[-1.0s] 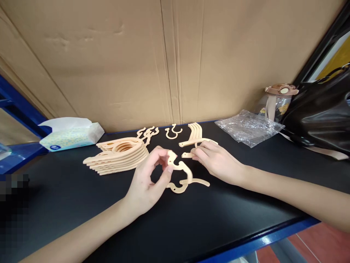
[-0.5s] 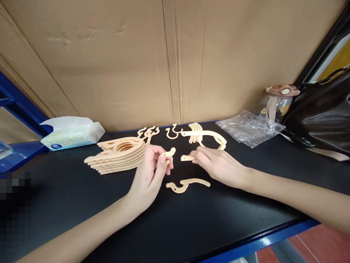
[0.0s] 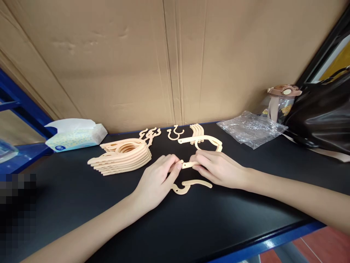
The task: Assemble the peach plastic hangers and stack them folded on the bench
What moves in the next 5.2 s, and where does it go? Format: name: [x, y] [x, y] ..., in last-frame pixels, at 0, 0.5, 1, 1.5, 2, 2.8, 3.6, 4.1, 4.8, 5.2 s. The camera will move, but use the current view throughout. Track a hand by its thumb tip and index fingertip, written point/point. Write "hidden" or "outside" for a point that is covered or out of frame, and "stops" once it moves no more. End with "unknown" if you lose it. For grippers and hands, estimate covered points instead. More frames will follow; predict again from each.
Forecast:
peach plastic hanger hook: [179, 163] [178, 171] [180, 173] [181, 174] [180, 174] [178, 175] hidden hidden hidden hidden
left hand: [182, 164]/[179, 172] [187, 173]/[174, 177] [187, 176]/[176, 180] [188, 178]/[174, 179] [185, 176]/[173, 178] [185, 175]/[175, 176] [184, 177]/[174, 179] stops
right hand: [195, 166]/[194, 167] [194, 171]/[192, 169] [194, 174]/[192, 173] [194, 174]/[190, 173] [194, 176]/[192, 176] [193, 172]/[188, 170] [195, 174]/[189, 173] stops

